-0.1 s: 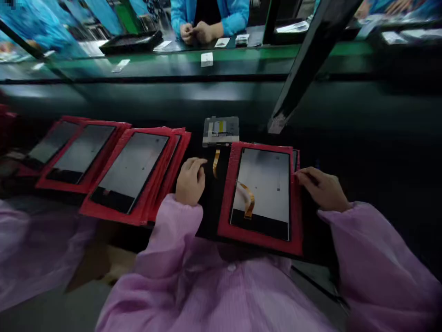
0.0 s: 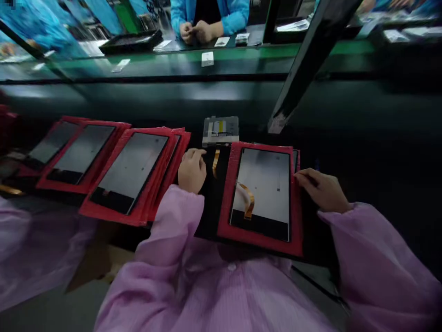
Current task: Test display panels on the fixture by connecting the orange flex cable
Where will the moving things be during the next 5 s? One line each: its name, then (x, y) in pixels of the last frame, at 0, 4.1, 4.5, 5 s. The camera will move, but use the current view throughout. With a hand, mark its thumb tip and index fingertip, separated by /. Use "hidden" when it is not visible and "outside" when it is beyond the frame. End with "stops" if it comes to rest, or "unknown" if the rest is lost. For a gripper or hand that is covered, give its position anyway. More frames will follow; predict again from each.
display panel with silver back: (262, 193) (262, 193) (263, 189) (263, 180)
left hand: (201, 159)/(206, 153) (215, 219)/(223, 208) (230, 224)/(234, 208) (227, 223)/(235, 209)
right hand: (297, 176)/(295, 178) (286, 205)/(291, 201) (287, 204)/(289, 197) (278, 203)/(280, 186)

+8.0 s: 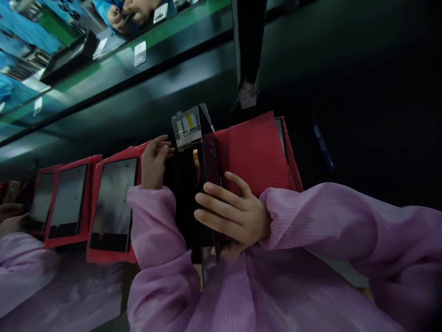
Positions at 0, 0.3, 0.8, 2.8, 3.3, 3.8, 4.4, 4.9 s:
display panel with silver back: (211, 177) (212, 176) (201, 184) hidden (200, 149) (190, 146) (199, 147) (198, 149)
left hand: (164, 145)/(165, 135) (154, 170)/(167, 147) (182, 179)/(204, 179) unknown
right hand: (213, 257)/(194, 214) (212, 261)/(194, 214) (217, 214)/(212, 176) unknown

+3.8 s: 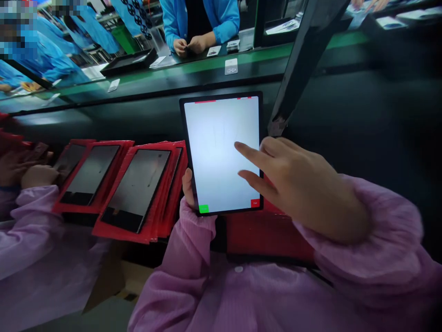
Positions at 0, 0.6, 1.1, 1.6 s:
right hand: (238, 173)/(235, 147) (236, 188)/(237, 137) (223, 176)/(218, 149) (238, 185)/(237, 163)

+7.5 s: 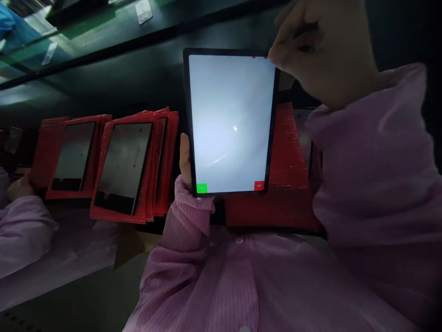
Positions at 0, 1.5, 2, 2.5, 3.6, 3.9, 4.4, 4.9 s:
display panel with silver back: (231, 122) (237, 117) (236, 120) (225, 131) (255, 150) (255, 149) (257, 150) (259, 151)
left hand: (184, 134)/(211, 119) (183, 139)/(213, 128) (179, 138)/(218, 128) (187, 138)/(215, 124) (241, 128)/(253, 111) (187, 123)/(191, 115) (194, 129)/(195, 113) (197, 120)/(197, 107)

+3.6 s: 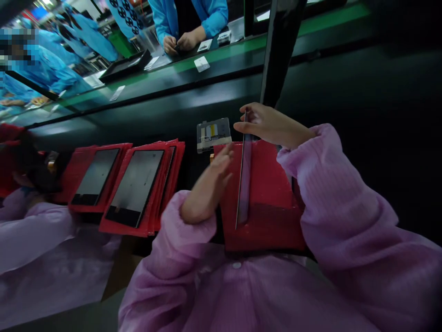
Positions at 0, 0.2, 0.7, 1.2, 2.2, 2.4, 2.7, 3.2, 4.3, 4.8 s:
display panel with silver back: (244, 172) (244, 172) (245, 172) (246, 173) (281, 175) (271, 173) (260, 184) (258, 190) (257, 185) (257, 185)
orange flex cable: (212, 159) (212, 159) (212, 159) (212, 159) (212, 159) (212, 159) (212, 159) (212, 159) (228, 191) (229, 191)
left hand: (224, 155)/(234, 144) (191, 151)/(194, 145) (196, 155)/(198, 143) (199, 148)/(200, 138) (225, 236)/(224, 220) (234, 232)/(230, 212) (224, 228)/(227, 207) (234, 228)/(236, 213) unknown

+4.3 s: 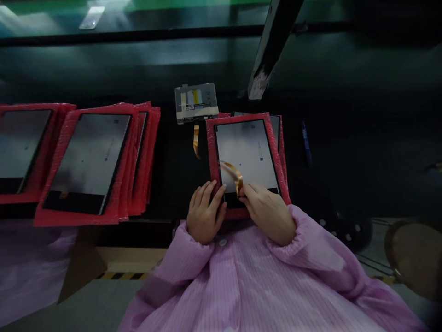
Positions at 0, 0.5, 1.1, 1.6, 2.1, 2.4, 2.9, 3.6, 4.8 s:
orange flex cable: (222, 163) (222, 164) (222, 165) (221, 163) (221, 162) (221, 163) (221, 162) (222, 162) (194, 179)
right hand: (243, 195)/(243, 199) (243, 195)/(242, 201) (246, 195)/(244, 196) (246, 195)/(242, 197) (246, 195)/(240, 198) (246, 195)/(243, 198) (245, 195)/(241, 198) (242, 193)/(242, 200) (278, 200)/(292, 204)

